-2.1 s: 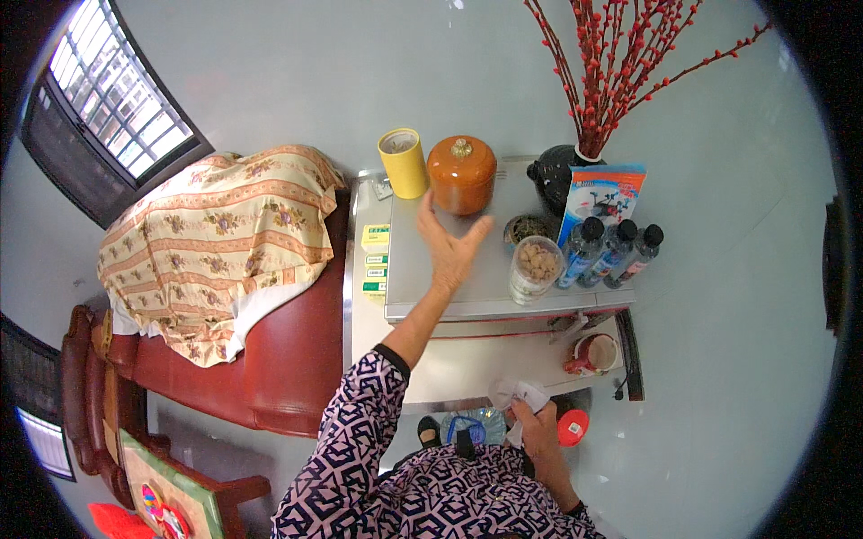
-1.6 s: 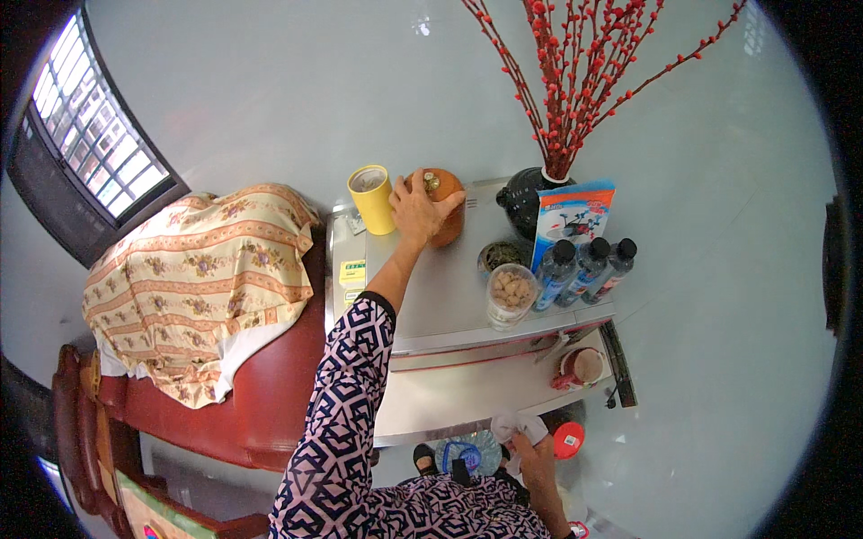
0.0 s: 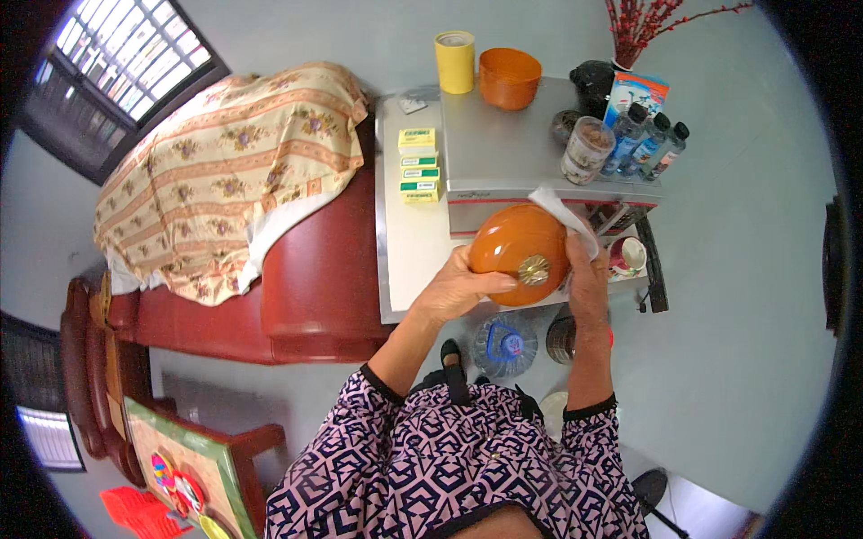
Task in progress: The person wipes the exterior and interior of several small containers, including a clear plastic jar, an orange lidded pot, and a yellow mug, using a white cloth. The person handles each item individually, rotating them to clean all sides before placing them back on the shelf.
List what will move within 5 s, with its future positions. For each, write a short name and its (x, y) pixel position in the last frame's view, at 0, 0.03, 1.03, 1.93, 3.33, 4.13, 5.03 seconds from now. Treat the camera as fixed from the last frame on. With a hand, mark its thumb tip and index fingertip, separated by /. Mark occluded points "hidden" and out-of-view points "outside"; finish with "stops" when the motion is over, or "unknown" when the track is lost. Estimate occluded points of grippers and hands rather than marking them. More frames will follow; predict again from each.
orange domed lid with gold knob: (519, 253) (524, 257) (492, 215) (485, 228) (317, 160) (313, 175) (324, 162)
white cloth: (564, 216) (563, 212) (526, 236) (528, 200) (323, 201) (316, 160) (359, 133)
left hand: (512, 279)/(520, 244) (520, 285)/(525, 248) (481, 242)/(480, 206) (486, 249)/(493, 213) (299, 168)/(322, 155) (298, 167)/(324, 158) (285, 167)/(313, 149)
right hand: (575, 234)/(565, 213) (580, 236)/(567, 213) (519, 272)/(524, 235) (535, 233)/(537, 205) (343, 189)/(325, 161) (320, 146)/(327, 139) (359, 119)/(356, 123)

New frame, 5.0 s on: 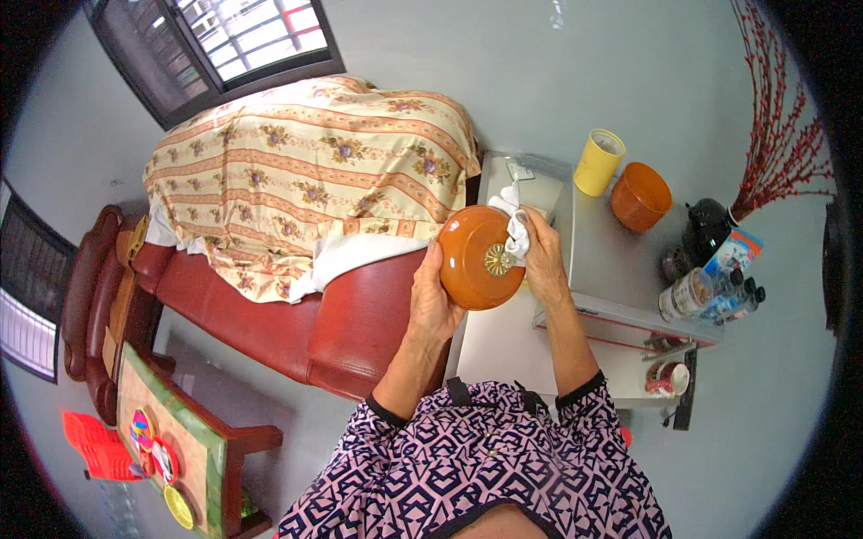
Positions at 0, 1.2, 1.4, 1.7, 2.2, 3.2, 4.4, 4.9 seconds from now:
orange domed lid with gold knob: (481, 256) (457, 262) (460, 266) (466, 264) (455, 297) (486, 259) (467, 270) (461, 289)
white cloth: (512, 226) (500, 256) (513, 244) (471, 283) (449, 243) (525, 258) (474, 268) (465, 264)
left hand: (434, 243)/(462, 228) (411, 252)/(444, 238) (402, 255)/(440, 239) (416, 251)/(459, 244) (436, 268)/(472, 262) (481, 265)/(456, 246) (455, 255)/(478, 244) (468, 266)/(486, 247)
right hand: (519, 214)/(509, 211) (506, 265)/(515, 243) (520, 242)/(512, 230) (474, 307)/(479, 280) (460, 262)/(470, 249) (539, 248)/(528, 250) (489, 287)/(487, 274) (482, 262)/(478, 241)

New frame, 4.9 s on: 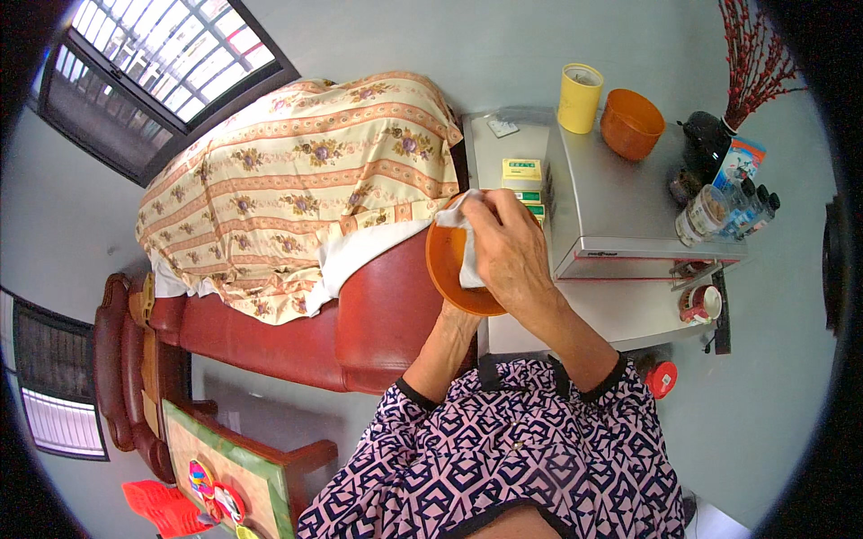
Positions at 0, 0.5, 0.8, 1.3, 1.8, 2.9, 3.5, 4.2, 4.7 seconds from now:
orange domed lid with gold knob: (471, 261) (475, 256) (467, 245) (468, 254) (469, 258) (477, 268) (530, 232) (638, 232) (650, 220)
white cloth: (467, 236) (470, 314) (451, 256) (463, 232) (464, 252) (482, 337) (556, 331) (617, 293) (622, 291)
left hand: (472, 236)/(486, 212) (455, 236)/(476, 215) (451, 230)/(474, 209) (442, 230)/(465, 211) (449, 231)/(473, 212) (465, 256)/(486, 238) (522, 209)/(525, 204) (644, 220)/(634, 215) (666, 219)/(653, 188)
right hand: (484, 229)/(473, 208) (490, 302)/(472, 298) (479, 271)/(463, 256) (490, 246)/(483, 231) (479, 262)/(469, 246) (500, 315)/(481, 306) (579, 332)/(562, 322) (626, 293)/(623, 278) (630, 291)/(623, 277)

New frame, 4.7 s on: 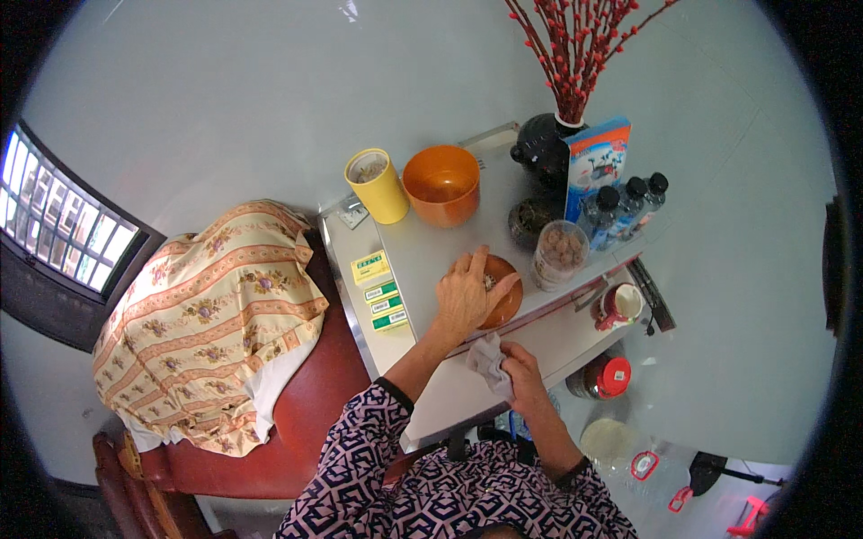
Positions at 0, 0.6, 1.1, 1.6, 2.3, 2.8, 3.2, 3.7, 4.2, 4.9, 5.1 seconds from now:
orange round pot: (442, 185) (434, 197) (369, 328) (324, 367) (340, 387) (306, 389) (303, 387) (328, 403) (333, 383) (336, 411) (362, 419)
white cloth: (491, 364) (507, 372) (350, 326) (288, 374) (347, 366) (326, 377) (326, 379) (319, 409) (376, 390) (324, 417) (350, 407)
left hand: (509, 278)/(484, 249) (459, 240)/(445, 227) (392, 367)/(374, 357) (345, 406)/(332, 390) (353, 425)/(337, 403) (313, 418)/(303, 392) (292, 408)/(290, 382) (314, 425)/(307, 399) (305, 403)/(316, 377) (348, 431)/(341, 413) (376, 449)/(368, 427)
right hand: (498, 361)/(489, 348) (517, 369)/(508, 347) (370, 353)/(355, 323) (321, 387)/(294, 374) (335, 349)/(326, 334) (328, 373)/(318, 350) (338, 386)/(320, 362) (313, 386)/(298, 372) (377, 387)/(375, 357) (330, 410)/(305, 393) (339, 394)/(313, 376)

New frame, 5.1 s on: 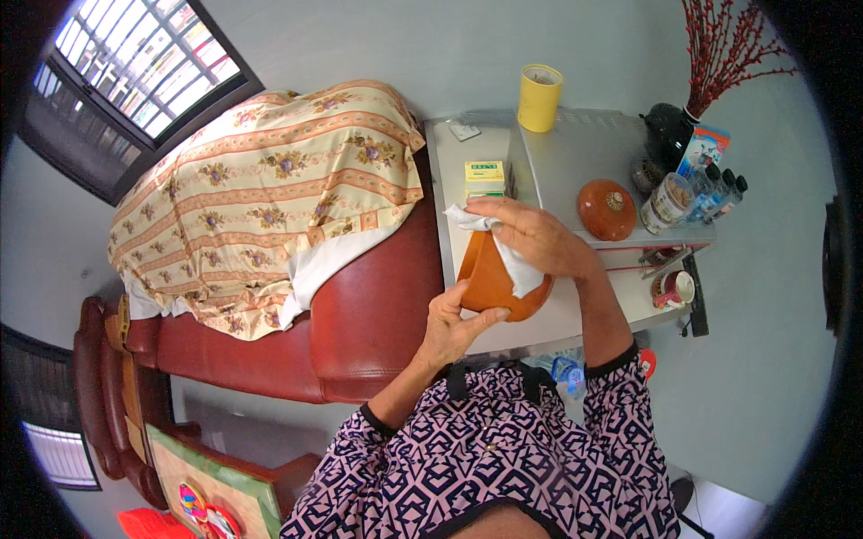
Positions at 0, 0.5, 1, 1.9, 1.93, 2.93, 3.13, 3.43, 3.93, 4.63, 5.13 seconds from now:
orange round pot: (503, 272) (511, 302) (470, 263) (478, 266) (479, 266) (477, 308) (442, 307) (363, 326) (335, 389) (311, 467) (279, 508)
white cloth: (504, 251) (511, 296) (477, 259) (511, 218) (511, 222) (488, 285) (431, 291) (351, 346) (333, 403) (298, 474) (285, 497)
left hand: (504, 311)/(500, 287) (507, 342)/(509, 316) (496, 313)/(495, 297) (486, 318)/(485, 299) (487, 319)/(486, 300) (498, 357)/(500, 322) (471, 320)/(461, 298) (396, 332)/(371, 316) (374, 384)/(349, 374) (334, 450)/(319, 446) (301, 503)/(287, 504)
right hand: (501, 232)/(477, 208) (478, 270)/(491, 266) (479, 241)/(472, 214) (515, 208)/(502, 200) (516, 207)/(503, 201) (454, 263)/(464, 264) (405, 271)/(409, 266) (373, 346)/(340, 327) (339, 398)/(304, 388) (302, 476)/(272, 464) (302, 495)/(274, 491)

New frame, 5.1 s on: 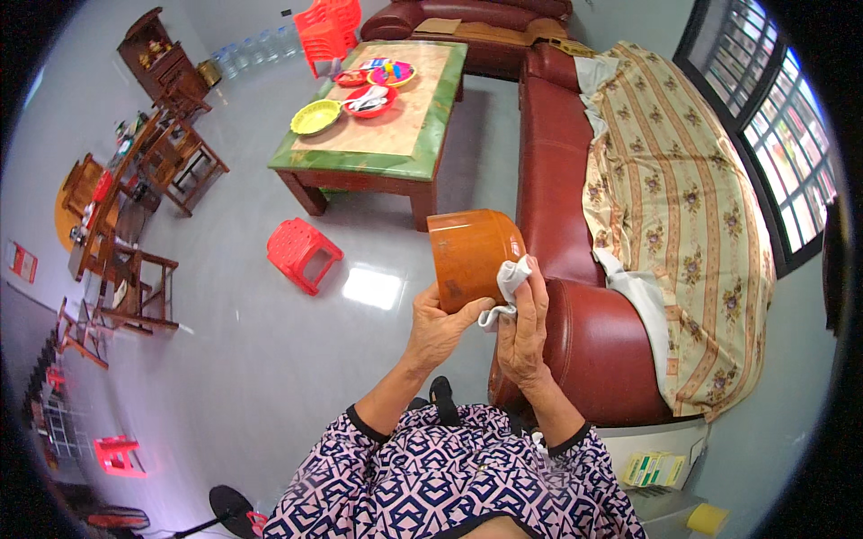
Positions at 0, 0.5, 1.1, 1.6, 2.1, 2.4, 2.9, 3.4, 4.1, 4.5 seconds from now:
orange round pot: (477, 259) (499, 285) (500, 300) (485, 300) (494, 280) (516, 309) (509, 286) (528, 310) (527, 319) (515, 314)
white cloth: (507, 286) (530, 261) (520, 263) (486, 274) (459, 308) (508, 271) (502, 297) (565, 273) (544, 305) (516, 312)
left hand: (489, 300)/(484, 274) (502, 313)/(499, 283) (512, 331)/(507, 295) (510, 348)/(513, 322) (499, 331)/(492, 295) (529, 363)/(534, 341) (515, 336)/(514, 307) (509, 311)/(515, 290) (535, 371)/(535, 348) (523, 370)/(523, 351)
right hand: (507, 310)/(521, 274) (540, 266)/(534, 242) (523, 267)/(515, 251) (495, 269)/(483, 250) (481, 325)/(465, 299) (518, 268)/(503, 251) (513, 316)/(507, 286) (572, 279)/(562, 256) (549, 308)/(544, 276) (527, 312)/(519, 288)

